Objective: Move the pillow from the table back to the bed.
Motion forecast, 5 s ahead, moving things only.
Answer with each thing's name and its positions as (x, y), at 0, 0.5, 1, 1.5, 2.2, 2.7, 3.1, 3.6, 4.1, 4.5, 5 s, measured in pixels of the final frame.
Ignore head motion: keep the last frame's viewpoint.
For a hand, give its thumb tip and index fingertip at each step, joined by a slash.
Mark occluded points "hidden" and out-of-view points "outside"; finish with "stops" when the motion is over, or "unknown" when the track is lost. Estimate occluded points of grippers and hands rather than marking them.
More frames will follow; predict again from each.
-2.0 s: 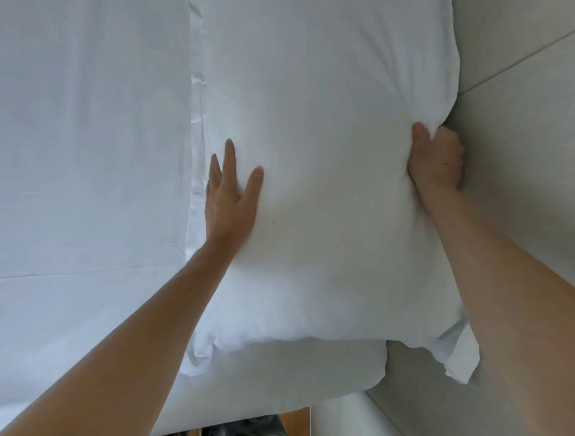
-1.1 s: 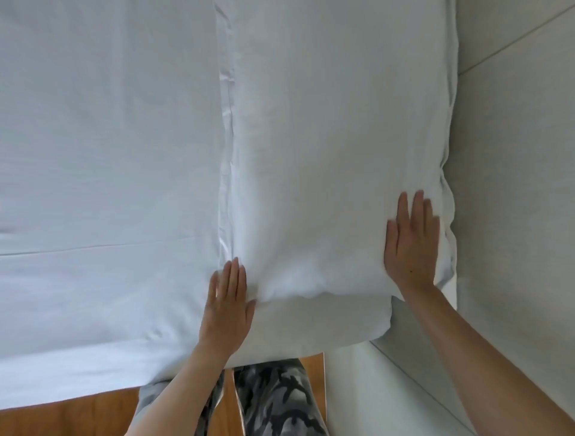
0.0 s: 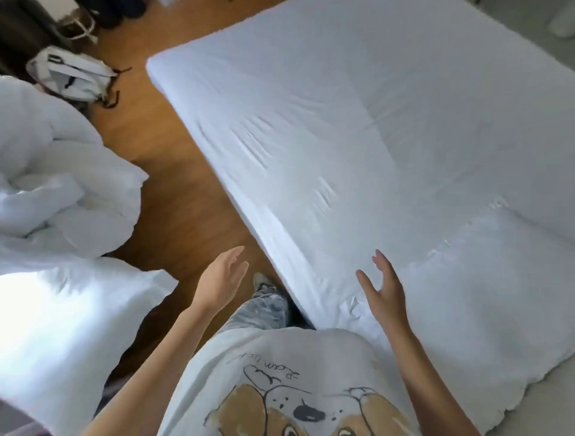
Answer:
white pillow: (58, 328) (58, 328) (58, 328) (50, 313) (65, 382) (145, 352) (184, 245) (167, 199) (152, 84) (127, 21) outside
left hand: (248, 261)/(244, 245) (18, 364)/(6, 360) outside outside outside outside outside (22, 133)/(14, 146) outside outside outside
right hand: (358, 272)/(375, 252) (149, 281)/(148, 251) (40, 289)/(74, 259) (33, 309)/(53, 277) (39, 355)/(38, 339) (130, 300)/(110, 293) (216, 199)/(209, 178) (183, 113)/(194, 105) (158, 17)/outside outside outside

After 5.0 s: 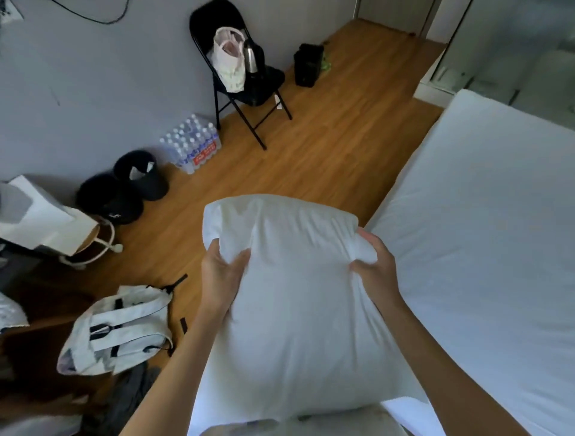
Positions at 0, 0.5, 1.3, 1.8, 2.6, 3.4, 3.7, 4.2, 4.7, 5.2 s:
white pillow: (292, 301) (233, 144) (340, 21) outside outside outside outside outside outside outside
left hand: (248, 249)/(242, 245) (203, 116)/(197, 108) (333, 10)/(334, 5) outside outside outside outside outside outside outside
right hand: (352, 265)/(353, 230) (281, 124)/(287, 120) (370, 37)/(384, 26) (443, 9)/(454, 6) outside outside outside outside outside outside

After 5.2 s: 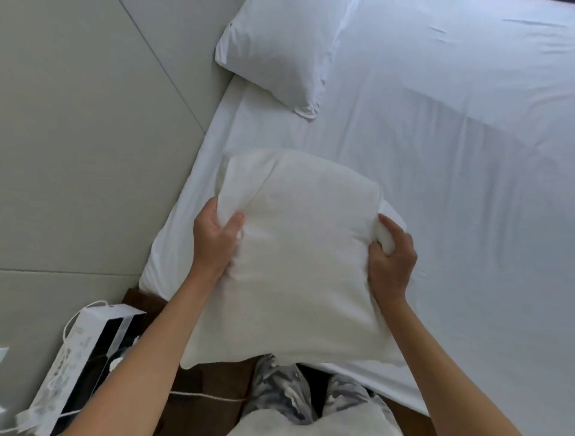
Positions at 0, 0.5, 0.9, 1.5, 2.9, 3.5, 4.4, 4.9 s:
white pillow: (301, 252) (282, 205) (280, 201) (236, 139) (224, 161) (219, 162) stops
left hand: (241, 211)/(239, 210) (242, 207)/(228, 202) (251, 193)/(241, 187) (205, 129)/(200, 117) (170, 192)/(156, 198) (262, 214)/(264, 201) (267, 230)/(264, 212) (272, 222)/(275, 213)
right hand: (377, 245)/(380, 216) (321, 239)/(335, 225) (302, 202)/(321, 195) (274, 160)/(284, 143) (243, 224)/(254, 228) (262, 244)/(262, 253) (278, 193)/(277, 195) (287, 163)/(290, 169)

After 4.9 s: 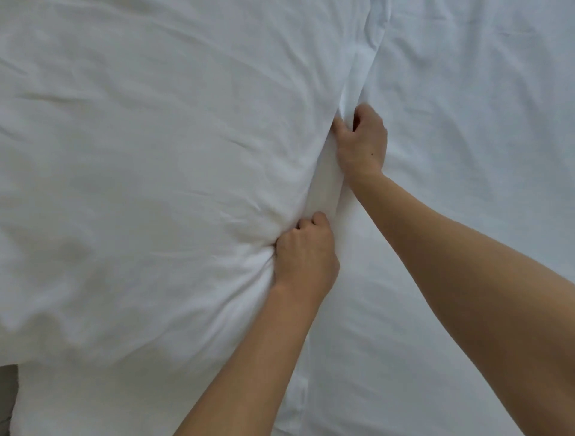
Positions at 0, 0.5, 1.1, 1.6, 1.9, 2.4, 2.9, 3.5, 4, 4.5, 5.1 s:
white pillow: (144, 135) (161, 142) (164, 194) (171, 207) (174, 231) (170, 242) (176, 237) (176, 90) (195, 81) (200, 94) (137, 214)
left hand: (313, 272)/(320, 252) (306, 290)/(319, 267) (285, 363)/(294, 343) (302, 385)/(304, 353) (305, 329)/(292, 316) (290, 318)/(294, 304) (299, 324)/(299, 328) (337, 198)/(335, 162) (363, 187)/(339, 150) (361, 182)/(337, 148) (336, 343)/(309, 306)
right hand: (339, 114)/(352, 130) (340, 119)/(350, 125) (310, 236)/(327, 248) (300, 295)/(306, 318) (309, 288)/(317, 313) (315, 290)/(316, 311) (312, 307)/(320, 320) (350, 114)/(344, 123) outside/(388, 3) (355, 33)/outside (301, 317)/(300, 278)

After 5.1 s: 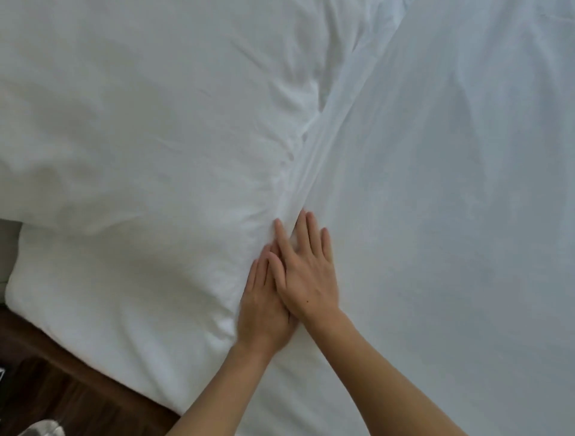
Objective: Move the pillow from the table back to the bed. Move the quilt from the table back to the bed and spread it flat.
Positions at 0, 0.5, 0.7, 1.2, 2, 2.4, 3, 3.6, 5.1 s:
left hand: (301, 284)/(283, 248) (245, 403)/(237, 355) outside/(223, 421) unknown
right hand: (273, 252)/(281, 220) outside/(250, 406) outside unknown

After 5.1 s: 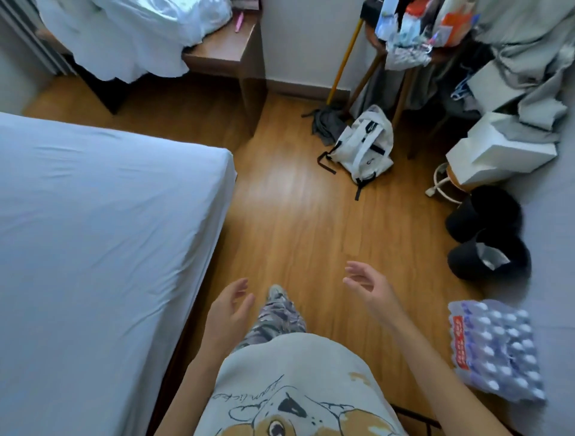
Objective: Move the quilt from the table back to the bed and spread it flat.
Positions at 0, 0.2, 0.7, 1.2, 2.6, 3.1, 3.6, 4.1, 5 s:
white quilt: (135, 27) (135, 27) (135, 27) (135, 27) (135, 27) (142, 22) (141, 18) (153, 16) (147, 19)
left hand: (251, 294)/(249, 279) (249, 225)/(247, 218) (228, 71)/(226, 68) (194, 23)/(191, 23) outside outside outside outside outside
right hand: (340, 277)/(344, 263) (315, 204)/(318, 199) (287, 81)/(289, 77) outside outside outside outside outside outside

